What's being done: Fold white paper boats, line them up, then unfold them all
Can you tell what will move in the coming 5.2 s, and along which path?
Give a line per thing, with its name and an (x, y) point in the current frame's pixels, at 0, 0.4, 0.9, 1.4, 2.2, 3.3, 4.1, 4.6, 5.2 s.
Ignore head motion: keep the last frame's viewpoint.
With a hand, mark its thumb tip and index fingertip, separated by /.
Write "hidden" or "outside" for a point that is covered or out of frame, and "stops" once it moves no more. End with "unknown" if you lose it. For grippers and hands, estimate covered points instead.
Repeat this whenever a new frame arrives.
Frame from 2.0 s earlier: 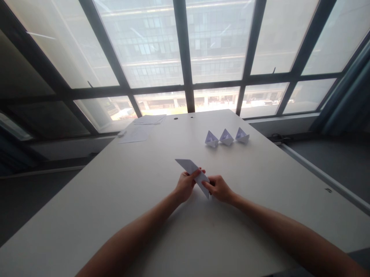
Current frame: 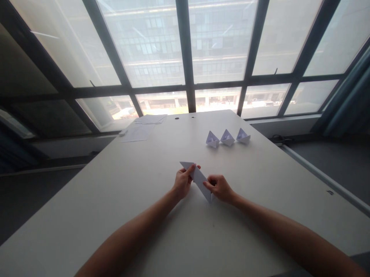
white paper boat: (199, 179) (198, 174) (191, 169) (190, 168) (200, 182) (200, 177) (199, 180) (199, 185) (199, 181)
left hand: (195, 165)/(196, 166) (197, 167)/(199, 169) (188, 163)/(190, 163) (187, 162)/(189, 163) (189, 162)/(192, 162) (205, 176)/(207, 174) (206, 177)/(205, 175) (197, 168)/(196, 167) (202, 172)/(200, 170)
right hand: (204, 183)/(211, 188) (205, 181)/(211, 187) (203, 186)/(207, 193) (205, 187)/(206, 193) (205, 185)/(215, 189) stops

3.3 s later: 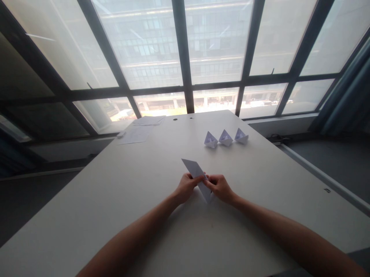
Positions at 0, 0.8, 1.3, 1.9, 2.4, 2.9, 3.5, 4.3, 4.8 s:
white paper boat: (199, 178) (198, 181) (199, 186) (199, 182) (195, 180) (198, 169) (203, 177) stops
left hand: (204, 177)/(206, 175) (205, 178)/(204, 176) (196, 169)/(195, 168) (202, 173)/(200, 171) (186, 162)/(186, 163) (197, 169)/(202, 171) (202, 172)/(207, 176) (206, 178)/(206, 182) (203, 181)/(205, 179)
right hand: (204, 180)/(211, 188) (205, 181)/(213, 189) (205, 185)/(214, 190) (205, 182)/(211, 190) (205, 183)/(211, 192) (209, 174)/(209, 181) (204, 179)/(204, 178) (209, 175)/(209, 182) (210, 175)/(213, 183)

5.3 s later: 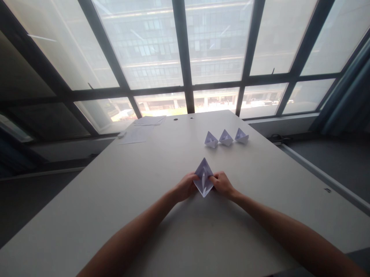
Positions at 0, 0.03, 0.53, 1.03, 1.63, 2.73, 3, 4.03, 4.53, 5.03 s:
white paper boat: (204, 178) (203, 178) (204, 178) (205, 178) (206, 178) (203, 174) (203, 174) (194, 145) stops
left hand: (201, 181)/(205, 176) (201, 181)/(205, 176) (200, 181)/(203, 176) (201, 180)/(204, 176) (202, 180)/(205, 174) (204, 175)/(206, 174) (203, 177)/(206, 173) (185, 165)/(187, 163) (187, 167)/(190, 163) (199, 176)/(196, 163)
right hand: (208, 178)/(211, 186) (209, 178)/(211, 186) (209, 177)/(211, 187) (209, 176)/(211, 183) (210, 174)/(206, 171) (206, 172)/(210, 177) (204, 173)/(207, 177) (196, 143)/(196, 140) (198, 130)/(201, 134) (212, 168)/(212, 160)

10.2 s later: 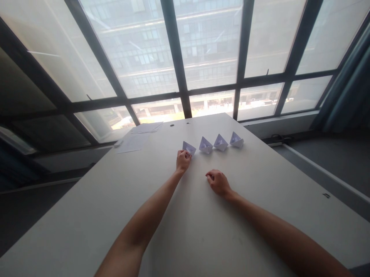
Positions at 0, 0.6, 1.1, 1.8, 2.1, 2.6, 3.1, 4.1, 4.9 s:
white paper boat: (188, 149) (200, 177) (203, 177) (202, 185) (204, 195) (200, 194) (200, 193) (202, 184) (192, 175)
left hand: (191, 155)/(190, 155) (191, 184)/(192, 185) (192, 184)/(195, 185) (187, 179)/(189, 174) (198, 186)/(197, 185) (196, 184)/(193, 188) (195, 184)/(192, 188) (193, 185)/(196, 175) (187, 178)/(184, 167)
right hand: (209, 176)/(205, 177) (209, 171)/(209, 162) (212, 173)/(209, 168) (208, 175)/(204, 176) (203, 181)/(201, 182) (200, 182)/(202, 183) (203, 179)/(204, 185) (209, 169)/(210, 173) (205, 177)/(207, 181)

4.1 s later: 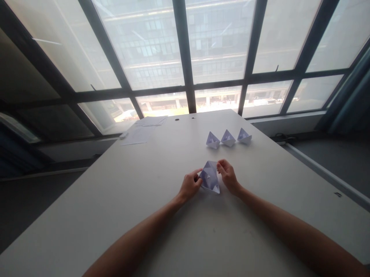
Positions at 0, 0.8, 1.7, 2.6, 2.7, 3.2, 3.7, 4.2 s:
white paper boat: (210, 178) (201, 168) (204, 173) (205, 186) (206, 184) (205, 176) (209, 175) (210, 174)
left hand: (201, 178)/(204, 169) (195, 171)/(192, 160) (196, 174)/(198, 166) (204, 176)/(202, 176) (203, 173)/(202, 176) (190, 163)/(192, 166) (195, 170)/(194, 169) (210, 186)/(215, 189)
right hand: (218, 163)/(219, 167) (214, 171)/(215, 175) (211, 172)/(213, 158) (209, 174)/(207, 181) (210, 173)/(208, 180) (214, 168)/(214, 174) (217, 166)/(217, 173) (217, 166)/(218, 174)

